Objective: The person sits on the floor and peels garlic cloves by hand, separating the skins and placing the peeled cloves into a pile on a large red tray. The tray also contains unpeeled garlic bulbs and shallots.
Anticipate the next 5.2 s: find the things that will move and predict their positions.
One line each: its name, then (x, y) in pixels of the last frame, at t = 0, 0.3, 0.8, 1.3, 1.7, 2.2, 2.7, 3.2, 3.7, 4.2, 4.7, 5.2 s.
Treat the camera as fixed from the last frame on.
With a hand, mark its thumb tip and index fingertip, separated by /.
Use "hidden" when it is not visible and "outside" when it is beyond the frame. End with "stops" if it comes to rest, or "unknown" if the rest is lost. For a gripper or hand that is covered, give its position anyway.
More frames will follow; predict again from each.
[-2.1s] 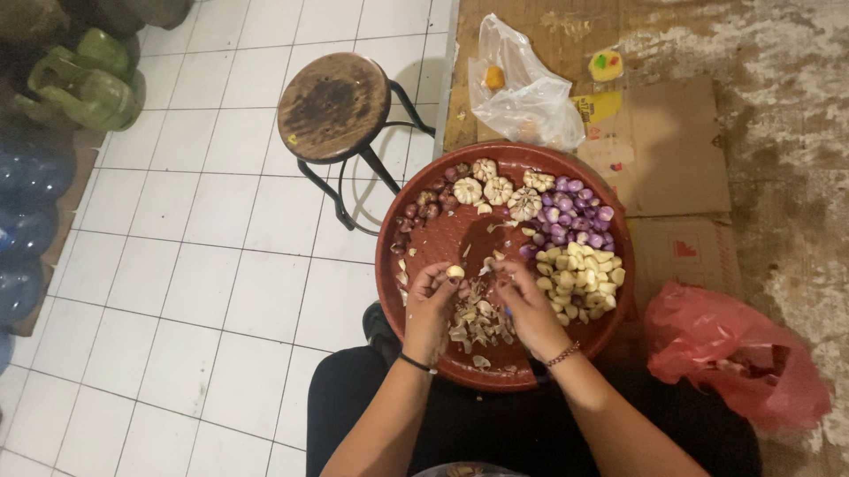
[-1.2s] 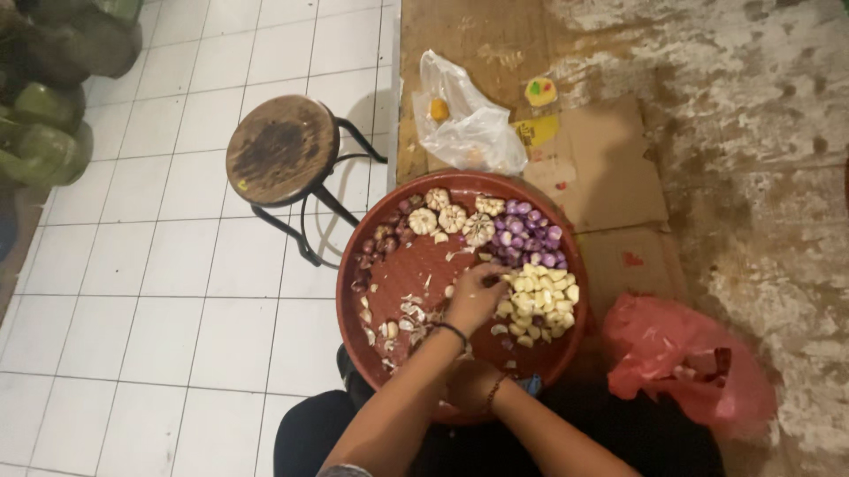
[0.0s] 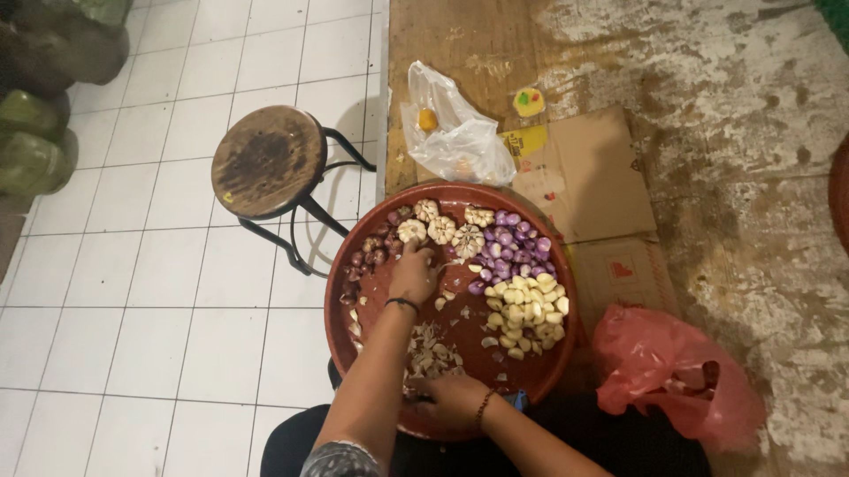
small garlic clove: hidden hidden (398, 299) (406, 335) (406, 337) (402, 331) (404, 338) (405, 341) (405, 349) (410, 339) (415, 330) (414, 332)
blue and black utility knife: (513, 399) (511, 395) (495, 396) (477, 396) (462, 397) (458, 394) (457, 398) (457, 398) (461, 398) (454, 396) stops
left hand: (437, 268)/(432, 256) (420, 266)/(420, 262) (399, 304)/(400, 287) (412, 335)/(416, 324) (414, 338)/(414, 323) (410, 335)/(404, 319) (412, 338)/(409, 328) (414, 342)/(411, 328) (418, 347)/(417, 336) (420, 344)/(414, 329) (418, 333)/(414, 313) (424, 331)/(427, 314)
right hand: (411, 410)/(405, 392) (415, 403)/(405, 383) (433, 338)/(430, 312) (427, 350)/(424, 326) (435, 336)/(421, 327) (435, 337)/(423, 326) (430, 338)/(419, 332) (435, 333)/(427, 332) (435, 332)/(429, 333) (435, 329)/(428, 332) (438, 328)/(434, 330) (441, 325)/(437, 332)

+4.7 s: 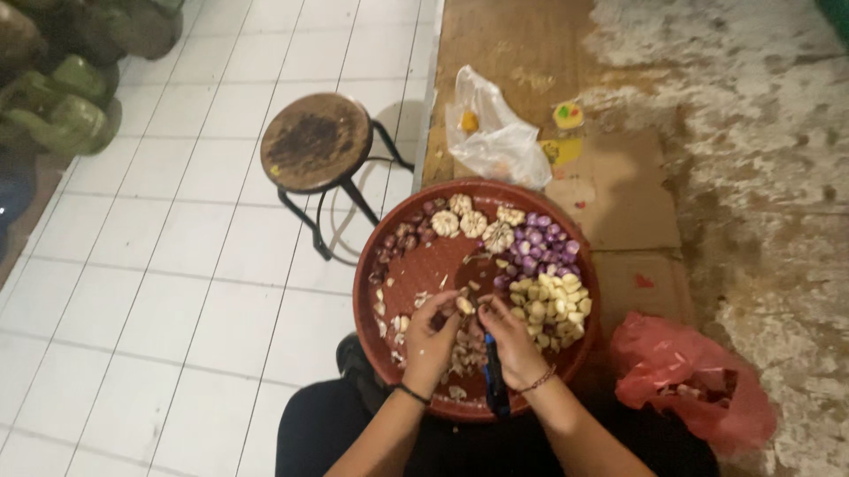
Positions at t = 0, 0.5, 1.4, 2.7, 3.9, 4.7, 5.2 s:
small garlic clove: (464, 305) (463, 307) (447, 301) stops
blue and black utility knife: (495, 370) (492, 367) (509, 392) (505, 395) (503, 393) (516, 395) (511, 396)
left hand: (459, 314)/(457, 295) (463, 313)/(467, 298) (446, 312)/(450, 290) (448, 314)/(449, 292) (439, 306)/(439, 294) (440, 303)/(442, 289) (443, 308)/(442, 296)
right hand: (481, 309)/(476, 311) (485, 306)/(480, 312) (463, 328)/(457, 300) (461, 323)/(452, 303) (458, 325)/(452, 305) (473, 317)/(465, 307) (463, 331)/(455, 304)

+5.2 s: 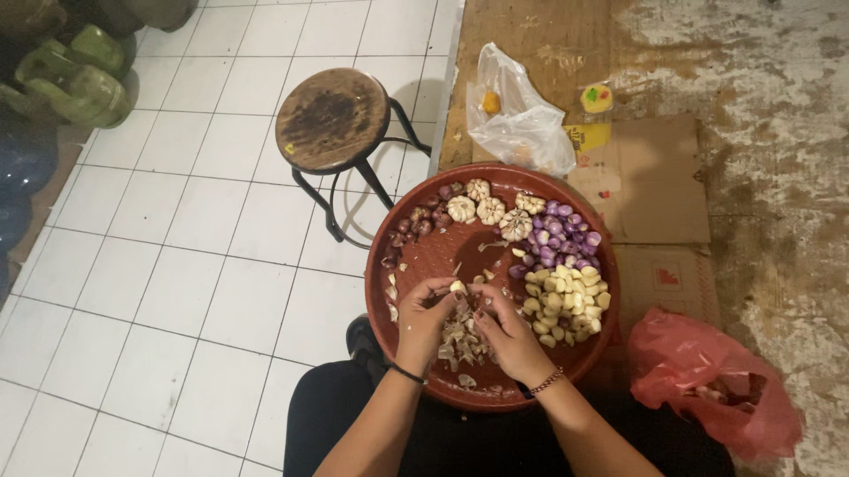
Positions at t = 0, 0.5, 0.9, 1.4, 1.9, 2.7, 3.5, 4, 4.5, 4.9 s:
blue and black utility knife: (524, 387) (521, 387) (521, 385) (526, 386) (524, 387) (508, 366) (506, 364) (511, 370) (515, 377) (519, 383)
left hand: (457, 295)/(456, 283) (459, 292)/(458, 281) (463, 293)/(461, 282) (456, 294)/(460, 279) (464, 294)/(468, 277) (465, 296)/(464, 273) (455, 295)/(456, 279) (453, 296)/(456, 285) (457, 297)/(459, 289) (444, 291)/(443, 272)
right hand: (477, 319)/(470, 291) (477, 314)/(472, 290) (479, 310)/(475, 287) (487, 300)/(483, 276) (481, 313)/(474, 287) (484, 304)/(471, 287) (489, 296)/(476, 279) (474, 312)/(473, 291) (479, 307)/(472, 289) (487, 296)/(481, 281)

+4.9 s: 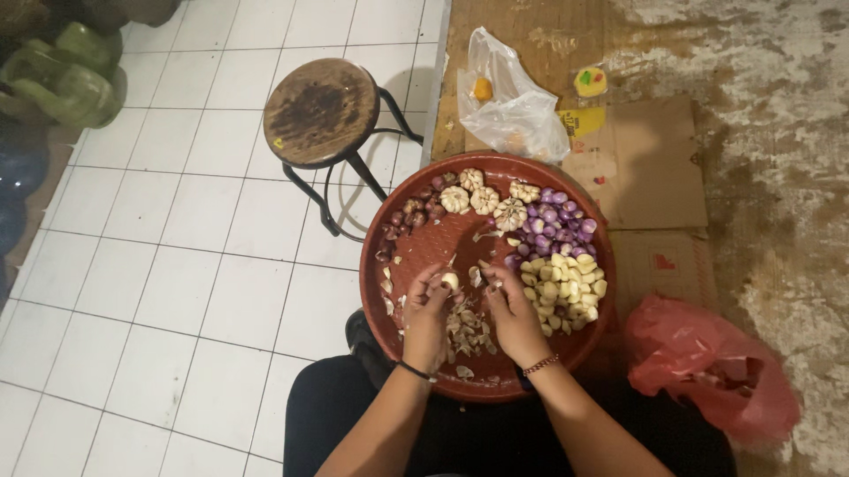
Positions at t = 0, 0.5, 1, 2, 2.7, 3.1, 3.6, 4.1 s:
small garlic clove: (450, 280) (461, 282) (462, 284) (467, 283) (467, 285) (468, 284) (463, 283) (459, 285)
left hand: (443, 286)/(442, 267) (456, 292)/(455, 281) (456, 290)/(455, 281) (465, 296)/(458, 283) (467, 294)/(463, 279) (468, 294)/(464, 279) (456, 291)/(460, 273) (453, 288)/(456, 277)
right hand: (488, 291)/(481, 275) (472, 308)/(473, 280) (473, 307)/(473, 282) (475, 306)/(476, 284) (480, 304)/(478, 286) (482, 302)/(478, 284) (477, 309)/(476, 285) (480, 303)/(470, 290)

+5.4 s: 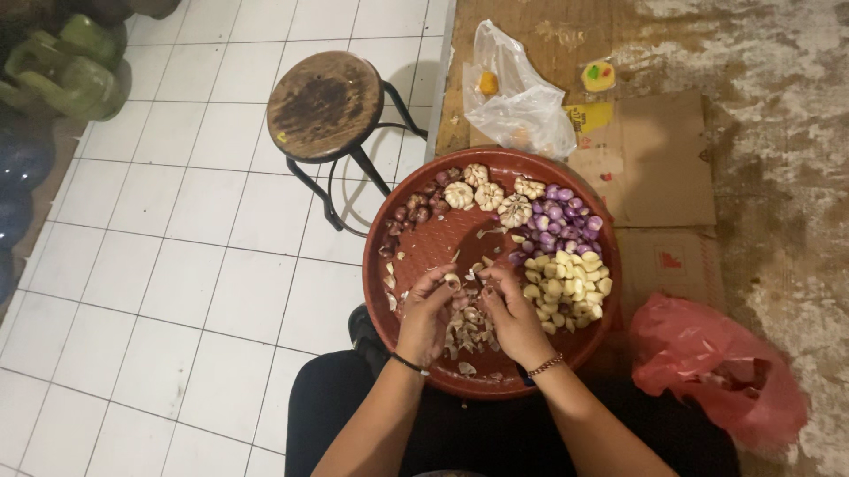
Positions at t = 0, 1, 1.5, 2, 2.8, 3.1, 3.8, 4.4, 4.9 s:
small garlic clove: (451, 277) (458, 280) (458, 278) (460, 277) (453, 281) (450, 284) (453, 287) (538, 265) hidden
blue and black utility knife: (523, 372) (514, 365) (519, 378) (518, 377) hidden hidden (524, 373) (547, 369) (552, 373)
left hand: (450, 282)/(455, 264) (454, 286)/(461, 269) (454, 287)/(456, 270) (456, 286)/(457, 270) (447, 291)/(452, 272) (447, 291)/(448, 267) (448, 290)/(454, 278) (536, 270)/(540, 262) (487, 253)/(490, 245)
right hand: (486, 292)/(480, 275) (482, 294)/(474, 278) (471, 306)/(469, 289) (475, 303)/(471, 282) (468, 308)/(464, 277) (470, 307)/(465, 282) (475, 301)/(463, 283) (455, 376)/(458, 363) (461, 378)/(453, 368)

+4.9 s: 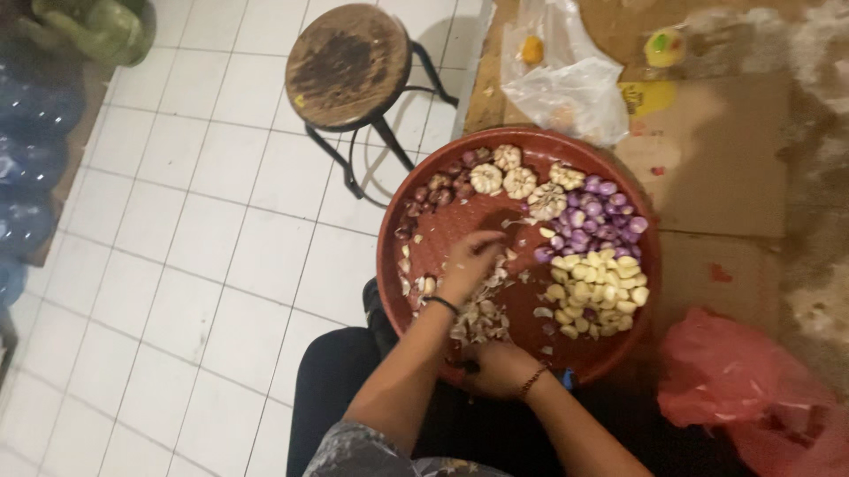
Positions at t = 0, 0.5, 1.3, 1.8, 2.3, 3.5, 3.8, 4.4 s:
garlic clove with tan skin: (426, 284) (428, 292) (432, 308) (461, 311) (461, 314) (450, 299) (452, 300) (460, 303)
blue and black utility knife: (560, 379) (546, 379) (521, 379) (521, 399) (511, 388) (521, 396) (513, 396) (504, 373)
left hand: (499, 246)/(503, 237) (424, 287)/(423, 281) (434, 316)/(433, 298) (465, 318)/(460, 303) (467, 321)/(461, 310) (448, 306)/(444, 291) (450, 306)/(448, 294) (455, 306)/(455, 293)
right hand: (463, 377)/(456, 365) (463, 329)/(463, 332) (489, 308)/(477, 283) (463, 325)/(465, 301) (472, 311)/(467, 318) (473, 319)/(474, 302) (468, 322)/(470, 300) (478, 311)/(470, 306)

